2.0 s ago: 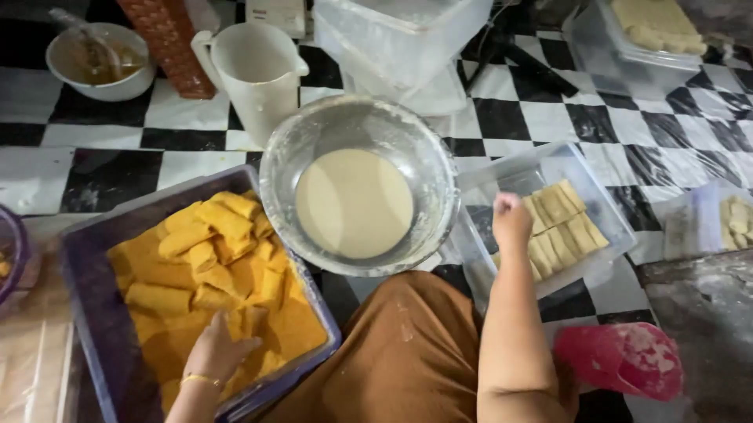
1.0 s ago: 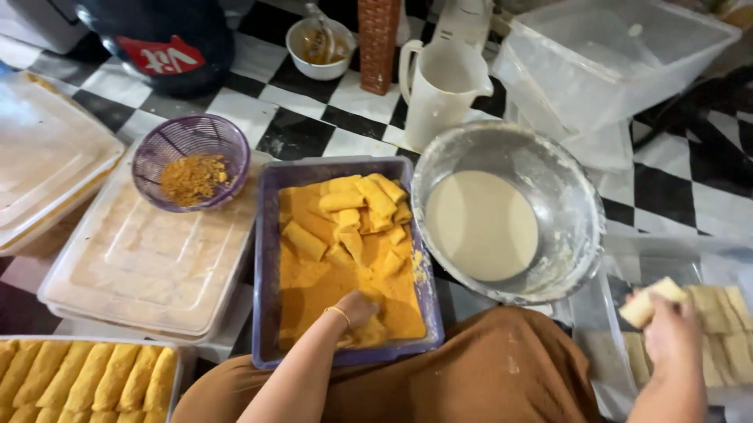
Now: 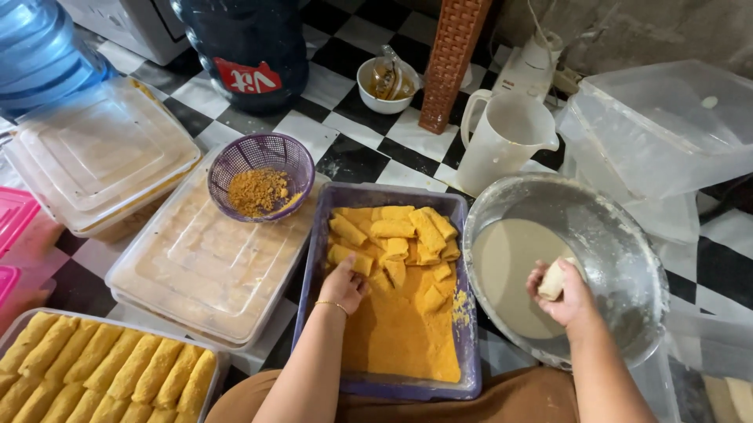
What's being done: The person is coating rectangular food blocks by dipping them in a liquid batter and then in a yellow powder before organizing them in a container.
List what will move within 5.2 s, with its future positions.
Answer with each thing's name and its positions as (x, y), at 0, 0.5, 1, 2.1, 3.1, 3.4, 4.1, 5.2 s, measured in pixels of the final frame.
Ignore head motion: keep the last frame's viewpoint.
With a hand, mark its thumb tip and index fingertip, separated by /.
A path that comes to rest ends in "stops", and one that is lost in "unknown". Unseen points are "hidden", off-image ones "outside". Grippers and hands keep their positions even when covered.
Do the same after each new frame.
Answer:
crumb-coated roll: (349, 258) (348, 230) stops
rectangular dough roll: (554, 280) (565, 283) (562, 299) (387, 325) (413, 324) (399, 344) (345, 257) (351, 239)
rectangular dough roll: hidden hidden hidden hidden outside outside (532, 282) (434, 332)
left hand: (354, 251)/(352, 258) (365, 259)/(349, 260) (408, 285)/(393, 271) (388, 315)/(399, 314) (418, 341)/(411, 325) (413, 333)/(400, 345) (368, 270)/(355, 259) (375, 315)/(373, 312)
right hand: (558, 257)/(542, 260) (562, 259)/(563, 263) (572, 273)/(564, 280) (554, 289)/(553, 282) outside outside (532, 286)/(535, 287) (447, 339)/(438, 314)

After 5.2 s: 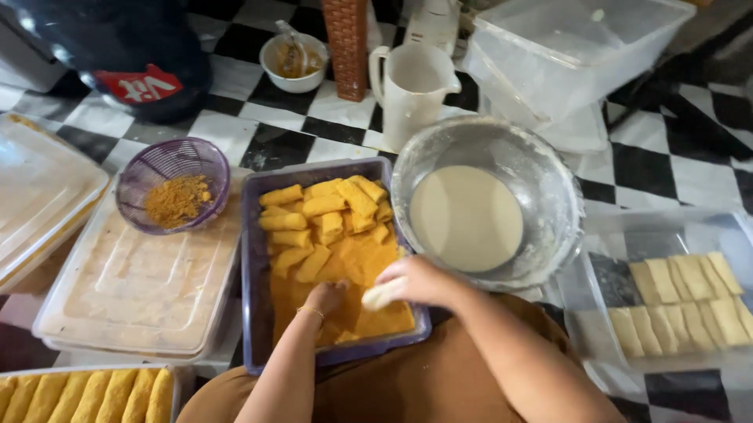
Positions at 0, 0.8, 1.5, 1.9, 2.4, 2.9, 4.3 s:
rectangular dough roll: (384, 294) (359, 301) (377, 304) (327, 258) (292, 213) stops
rectangular dough roll: (625, 333) (619, 342) (523, 222) (467, 240) (472, 216) (376, 317) (284, 320)
rectangular dough roll: hidden hidden hidden hidden (631, 340) (631, 340) (500, 224)
left hand: (335, 294)/(334, 292) (352, 281)/(342, 282) (366, 324)/(372, 300) (321, 261)/(315, 251) (380, 324)/(375, 287) (343, 272)/(348, 297) (300, 325)/(296, 325)
right hand: (388, 295)/(376, 275) (633, 339)/(631, 342) (530, 226)/(535, 222) (466, 234)/(467, 232) (464, 214)/(462, 202) (391, 288)/(384, 286) (503, 227)/(509, 227)

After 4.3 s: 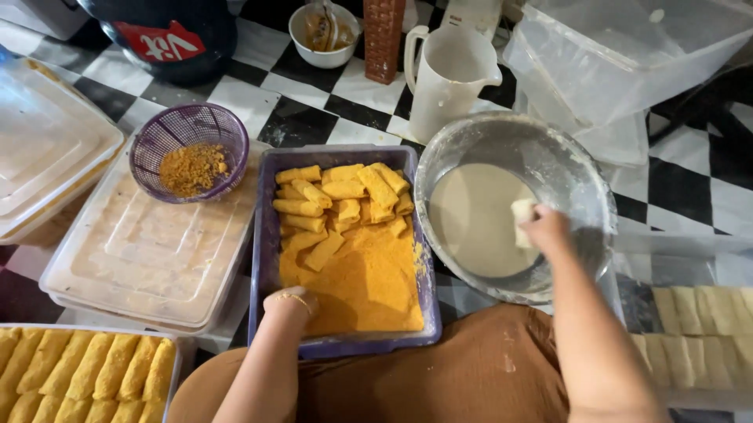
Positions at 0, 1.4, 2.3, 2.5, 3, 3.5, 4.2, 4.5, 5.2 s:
rectangular dough roll: (524, 223) (391, 309) (389, 287) (384, 297) (333, 262) (314, 279) stops
rectangular dough roll: hidden hidden hidden hidden (517, 225) (499, 214) (446, 236) (375, 299) (378, 288)
left hand: (309, 306)/(304, 305) (364, 260)/(366, 292) (374, 271)/(379, 271) (390, 313)/(371, 299) (332, 283)/(327, 267) (379, 290)/(381, 272) (373, 304)/(366, 303) (364, 273)/(357, 297) (382, 262)/(381, 265)
right hand: (524, 226)/(531, 226) (397, 288)/(388, 283) (669, 356)/(677, 358) (670, 339)/(678, 338) (519, 224)/(529, 214) (501, 195)/(496, 194) (445, 245)/(441, 206) (423, 254)/(417, 251) (637, 342)/(637, 345)

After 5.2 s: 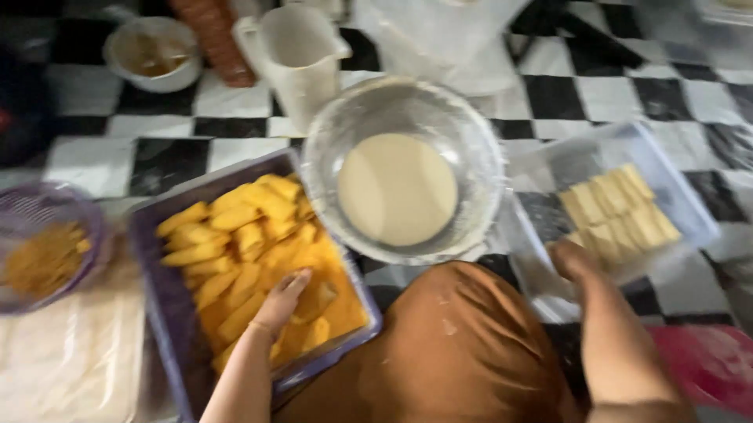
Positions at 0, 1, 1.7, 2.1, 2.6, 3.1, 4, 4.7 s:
rectangular dough roll: (311, 300) (311, 313) (217, 317) stops
rectangular dough roll: (565, 249) (565, 214) (392, 201) (390, 188) (327, 260) (305, 291) (332, 301) (195, 278)
rectangular dough roll: hidden hidden hidden hidden hidden hidden (571, 254) (469, 175)
left hand: (307, 273)/(309, 276) (318, 299)/(319, 300) (304, 299)/(297, 280) (339, 317)/(324, 288) (310, 300)/(314, 306) (316, 300)/(308, 287) (338, 320)/(329, 309) (226, 296)/(216, 268)
right hand: (555, 257)/(557, 259) (567, 198)/(569, 204) (395, 204)/(394, 197) (395, 170)/(388, 178) (341, 263)/(324, 241) (468, 195)/(464, 188) (541, 249)/(540, 262) (484, 168)/(481, 160)

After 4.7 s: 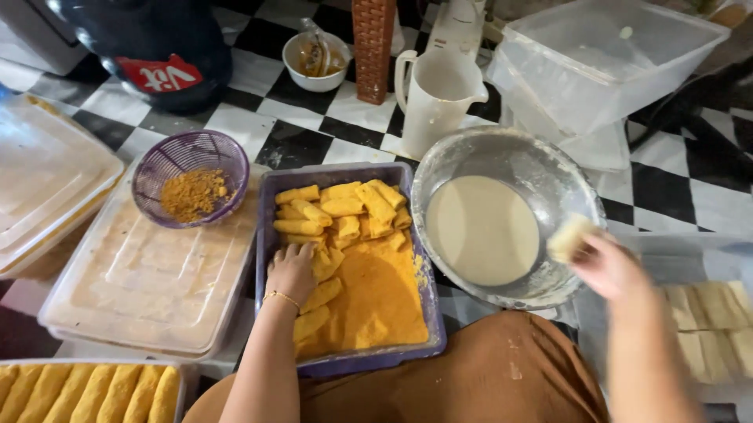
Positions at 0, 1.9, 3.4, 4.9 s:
rectangular dough roll: (300, 249) (311, 270) stops
rectangular dough roll: (569, 239) (410, 324) (403, 313) (324, 304)
rectangular dough roll: hidden (675, 376) (618, 250) (411, 302)
left hand: (313, 274)/(312, 247) (370, 277)/(373, 307) (398, 331)/(396, 315) (381, 294)/(381, 304)
right hand: (589, 237)/(585, 228) (407, 309)/(397, 300) (621, 252)/(615, 241) (423, 298)/(410, 282)

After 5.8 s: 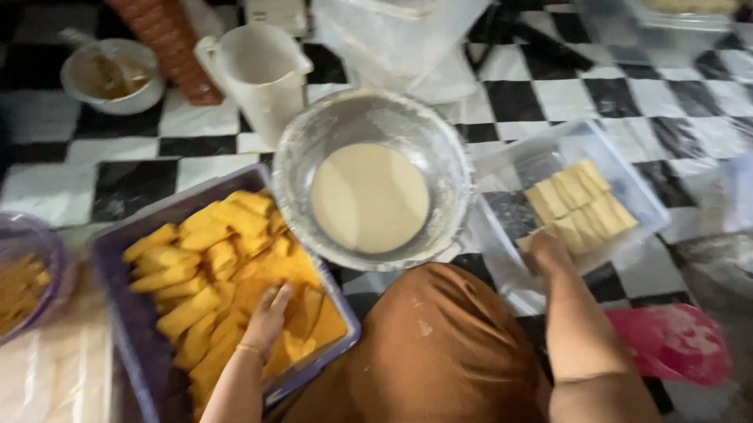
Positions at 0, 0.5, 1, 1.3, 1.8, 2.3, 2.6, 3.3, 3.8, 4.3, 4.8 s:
rectangular dough roll: (304, 313) (313, 311) (256, 319) (185, 345) (214, 362) (214, 362) (214, 362) (214, 362) hidden hidden hidden
rectangular dough roll: (533, 244) (526, 196) (386, 200) (370, 196) (368, 192) (291, 322) (280, 305) (297, 306) (291, 316) (197, 354) (197, 354)
rectangular dough roll: hidden hidden (549, 250) (549, 250) (549, 250) (549, 250) (549, 250) (535, 219) (394, 204) (376, 199) (366, 194)
left hand: (283, 290)/(284, 288) (306, 325)/(310, 296) (273, 327)/(263, 305) (246, 315)/(226, 296) (325, 337)/(303, 319) (272, 295)/(291, 298) (288, 308)/(269, 303) (303, 322)/(294, 299) (298, 335)/(284, 306) (289, 308)/(280, 279) (318, 330)/(303, 335)
right hand: (534, 264)/(538, 260) (524, 190)/(525, 188) (394, 204)/(397, 201) (364, 186)/(371, 183) (364, 171)/(358, 172) (302, 288)/(298, 289) (496, 213)/(487, 203) (533, 214)/(541, 215) (392, 205)/(398, 200) (367, 192)/(364, 191) (361, 188)/(357, 172)

